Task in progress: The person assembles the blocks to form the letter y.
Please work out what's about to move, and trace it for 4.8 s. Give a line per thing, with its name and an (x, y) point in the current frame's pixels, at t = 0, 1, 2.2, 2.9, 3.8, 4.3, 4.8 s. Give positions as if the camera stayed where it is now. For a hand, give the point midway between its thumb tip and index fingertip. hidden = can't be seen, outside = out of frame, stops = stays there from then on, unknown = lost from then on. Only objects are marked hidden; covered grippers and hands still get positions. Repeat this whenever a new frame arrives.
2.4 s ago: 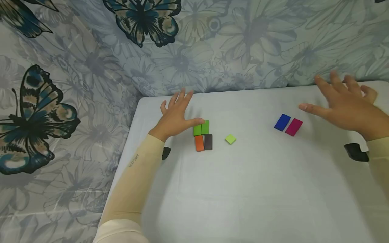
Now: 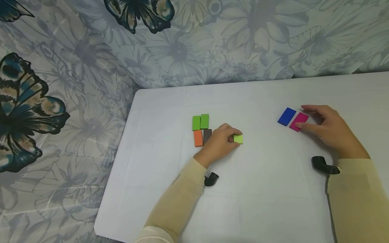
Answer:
small lime-green square block: (238, 139) (243, 144) (244, 143) (247, 143) (249, 143) stops
magenta rectangular block: (299, 122) (298, 124) (286, 125) (282, 129) (276, 131) (275, 131) (270, 132)
left hand: (245, 140) (249, 145) (249, 144) (251, 144) (254, 144) stops
right hand: (306, 115) (303, 124) (292, 125) (287, 129) (287, 128) (285, 128) (281, 129)

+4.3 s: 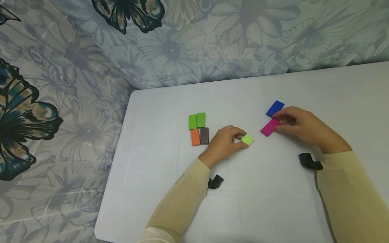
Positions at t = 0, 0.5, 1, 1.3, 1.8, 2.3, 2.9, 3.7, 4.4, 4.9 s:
magenta rectangular block: (270, 127) (266, 127) (262, 128) (260, 129) (258, 129) stops
right hand: (281, 123) (278, 124) (272, 125) (270, 126) (268, 127) stops

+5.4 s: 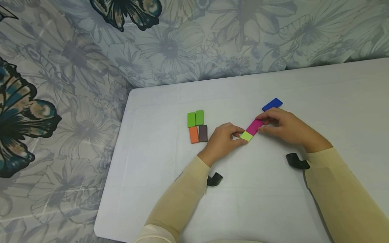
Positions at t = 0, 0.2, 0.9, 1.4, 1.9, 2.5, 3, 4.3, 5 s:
right hand: (264, 124) (264, 124) (265, 124) (264, 124) (268, 120) (278, 102) (284, 98) (282, 104) (282, 104)

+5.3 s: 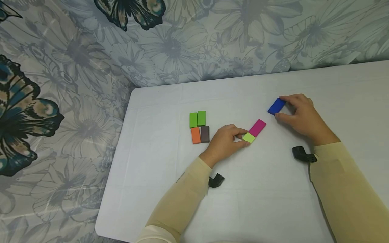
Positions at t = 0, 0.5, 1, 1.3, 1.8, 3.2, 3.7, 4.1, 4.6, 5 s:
blue rectangular block: (277, 106) (277, 107) (275, 108) (274, 109) (271, 113) (270, 114) stops
right hand: (285, 106) (286, 106) (283, 108) (282, 109) (281, 109) (279, 112) stops

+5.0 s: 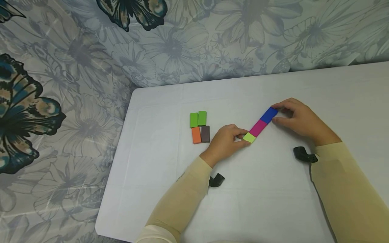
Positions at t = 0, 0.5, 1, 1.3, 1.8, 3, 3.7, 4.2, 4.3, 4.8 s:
dark brown rectangular block: (205, 134) (205, 134) (205, 134) (205, 134) hidden (207, 135) (218, 130) (222, 127) (222, 128) (224, 131)
left hand: (255, 139) (254, 139) (255, 139) (255, 138) (242, 127) (217, 136) (225, 131) (228, 127) stops
right hand: (279, 114) (279, 114) (277, 113) (274, 114) (274, 115) (273, 115) (270, 121) stops

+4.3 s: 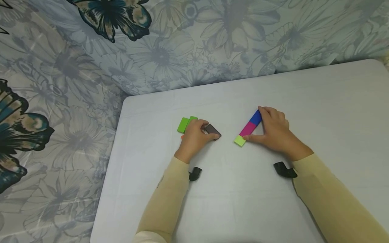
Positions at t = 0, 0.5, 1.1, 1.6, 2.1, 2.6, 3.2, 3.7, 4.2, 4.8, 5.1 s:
dark brown rectangular block: (213, 131) (215, 134) (217, 130) (221, 126) (227, 124) (230, 125) (232, 126) stops
left hand: (219, 130) (220, 129) (218, 127) (223, 124) (231, 123) (235, 123) stops

